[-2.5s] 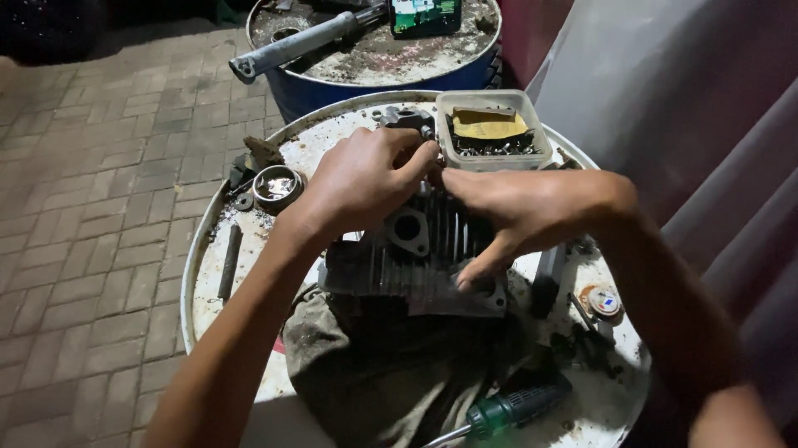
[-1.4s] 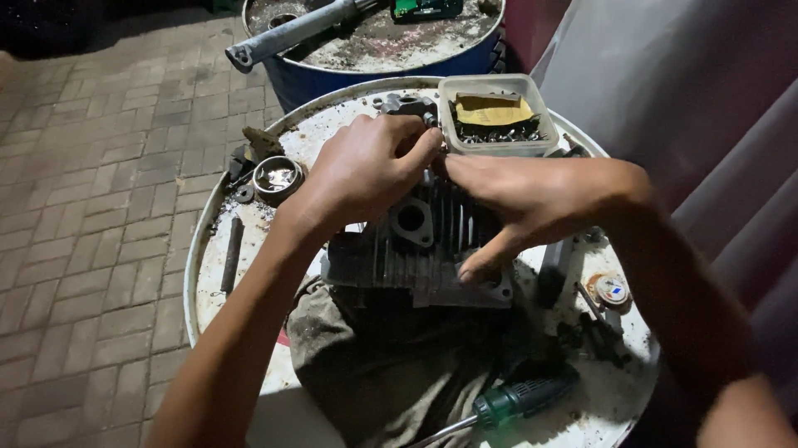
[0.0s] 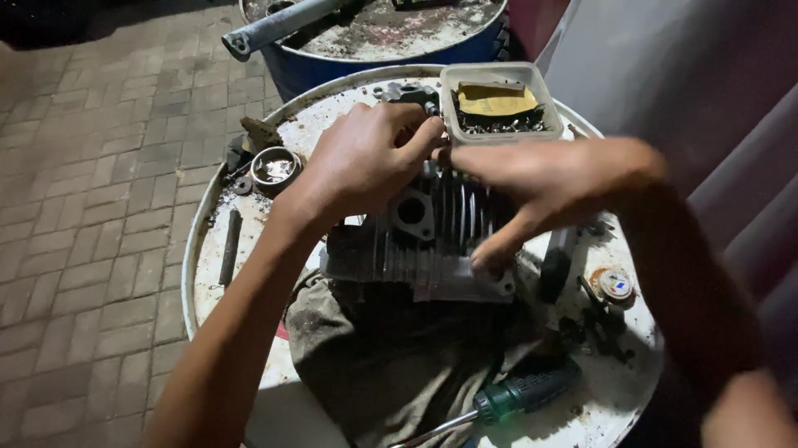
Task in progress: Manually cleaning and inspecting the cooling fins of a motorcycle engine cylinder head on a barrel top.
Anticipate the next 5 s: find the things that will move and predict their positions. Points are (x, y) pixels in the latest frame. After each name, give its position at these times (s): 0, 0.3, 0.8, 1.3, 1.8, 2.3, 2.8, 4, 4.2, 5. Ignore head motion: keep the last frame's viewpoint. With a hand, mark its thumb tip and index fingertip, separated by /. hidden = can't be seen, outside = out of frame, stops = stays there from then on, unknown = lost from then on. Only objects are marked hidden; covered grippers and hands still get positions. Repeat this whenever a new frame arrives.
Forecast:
small piece of dark sandpaper: (485, 266) (487, 266) (477, 273) (486, 259) (487, 268) (469, 277) (485, 261) (482, 256) (483, 268) (480, 282)
left hand: (446, 120)/(426, 157) (446, 121)/(426, 158) (445, 122)/(419, 159) (446, 122)/(434, 149) (444, 121)/(421, 157) (447, 123)/(421, 159) (448, 122)/(426, 158) (448, 108)/(432, 146) (448, 122)/(428, 148) (433, 117)/(417, 111)
right hand: (475, 270)/(463, 197) (480, 264)/(445, 170) (465, 277)/(473, 211) (493, 258)/(447, 162) (481, 270)/(449, 182) (459, 282)/(469, 209) (477, 264)/(454, 193) (476, 263)/(440, 133) (479, 275)/(441, 135) (475, 283)/(444, 161)

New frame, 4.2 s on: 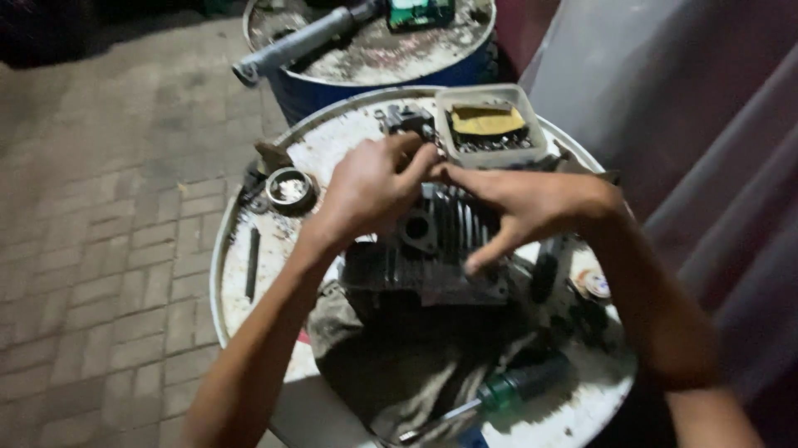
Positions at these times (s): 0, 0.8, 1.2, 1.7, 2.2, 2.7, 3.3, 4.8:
small piece of dark sandpaper: (476, 270) (475, 283) (472, 281) (479, 263) (477, 259) (470, 272) (483, 271) (458, 275)
left hand: (442, 148)/(425, 168) (430, 144)/(414, 135) (430, 146)/(417, 137) (428, 148)/(418, 171) (425, 153)/(416, 172) (424, 153)/(407, 183) stops
right hand: (473, 276)/(436, 155) (470, 283)/(440, 179) (468, 284)/(438, 174) (474, 264)/(429, 170) (474, 258)/(428, 172) (466, 277)/(427, 171) (481, 271)/(431, 169) (455, 280)/(429, 171)

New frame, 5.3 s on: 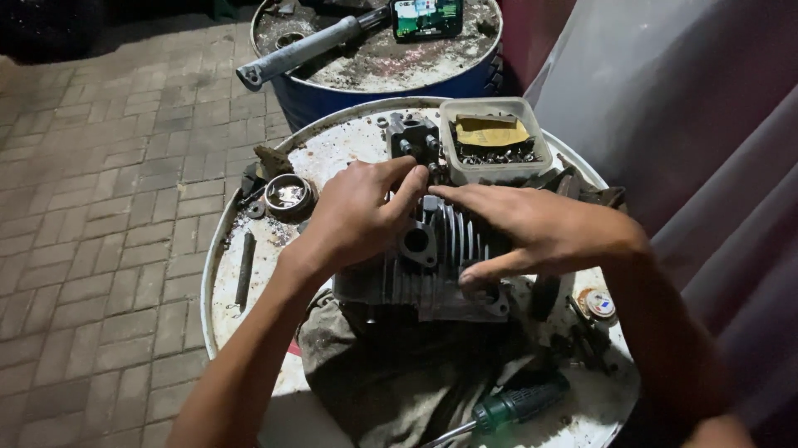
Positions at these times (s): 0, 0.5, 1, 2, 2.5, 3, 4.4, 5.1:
small piece of dark sandpaper: (471, 284) (475, 298) (480, 284) (486, 287) (481, 271) (480, 286) (474, 282) (475, 282)
right hand: (467, 283)/(435, 188) (471, 303)/(433, 187) (476, 282)/(436, 188) (482, 287)/(437, 188) (475, 272)/(432, 191) (476, 289)/(439, 190) (472, 283)/(436, 191) (472, 279)/(437, 192)

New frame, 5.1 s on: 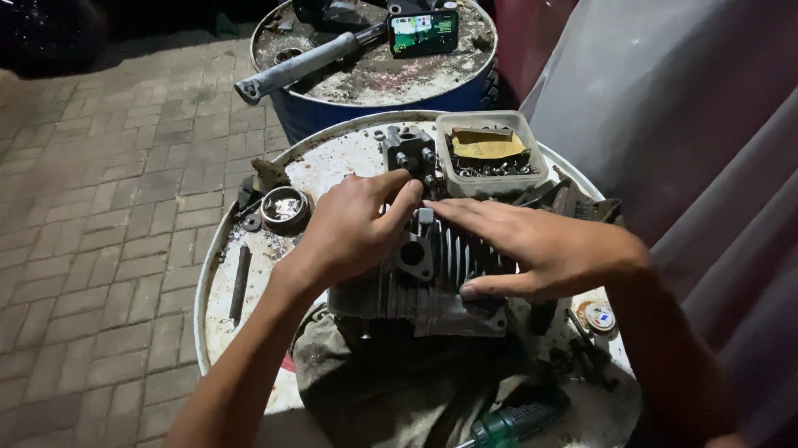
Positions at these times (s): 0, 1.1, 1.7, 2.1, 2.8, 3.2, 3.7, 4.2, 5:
small piece of dark sandpaper: (471, 295) (470, 320) (477, 296) (476, 305) (478, 295) (476, 300) (467, 324) (478, 315) (475, 314)
left hand: (421, 186)/(410, 209) (422, 187)/(418, 186) (422, 188)/(400, 216) (422, 186)/(412, 207) (422, 186)/(411, 205) (422, 185)/(413, 207) (422, 187)/(407, 211) (420, 187)/(408, 212) (420, 187)/(402, 214)
right hand: (469, 293)/(433, 204) (466, 323)/(430, 202) (469, 298)/(436, 182) (466, 312)/(428, 200) (471, 298)/(435, 180) (467, 305)/(433, 184) (460, 329)/(426, 200) (472, 322)/(435, 183) (468, 319)/(433, 189)

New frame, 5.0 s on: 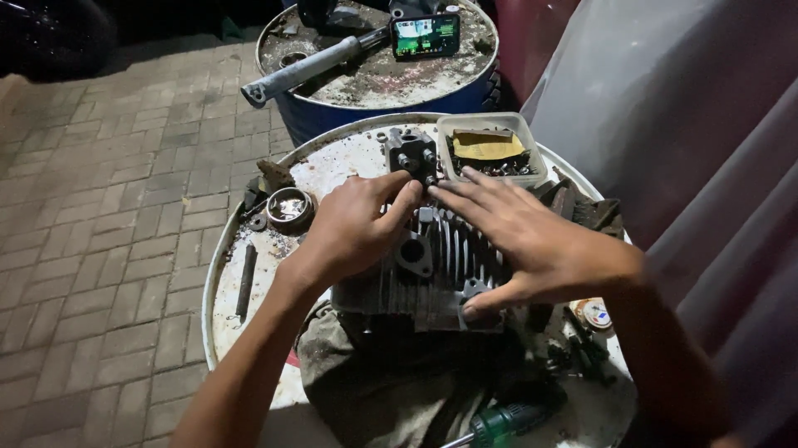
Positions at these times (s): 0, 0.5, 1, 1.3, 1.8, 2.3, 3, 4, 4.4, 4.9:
small piece of dark sandpaper: (473, 311) (476, 302) (488, 288) (486, 292) (468, 300) (479, 282) (477, 293) (471, 279) (473, 281) (479, 284)
right hand: (467, 316)/(432, 190) (469, 305)/(433, 191) (483, 294)/(444, 190) (482, 296)/(439, 198) (464, 303)/(430, 200) (475, 283)/(443, 182) (469, 296)/(432, 193) (466, 304)/(456, 267) (471, 304)/(478, 277) (483, 296)/(471, 284)

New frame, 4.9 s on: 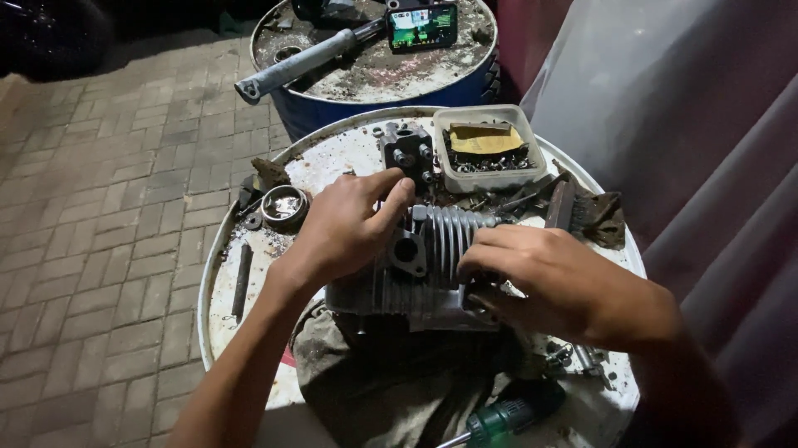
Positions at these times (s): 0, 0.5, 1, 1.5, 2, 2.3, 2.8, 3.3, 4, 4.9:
small piece of dark sandpaper: (473, 284) (464, 287) (469, 290) (471, 281) (473, 302) (474, 300) (469, 272) (470, 278) (467, 265) (447, 289)
right hand: (477, 296)/(465, 284) (467, 299)/(448, 286) (471, 300)/(480, 298) (463, 293)/(476, 283) (468, 315)/(486, 308) (469, 314)/(489, 304) (475, 285)/(453, 268) (477, 290)/(470, 275) (479, 297)/(451, 262) (467, 317)/(442, 273)

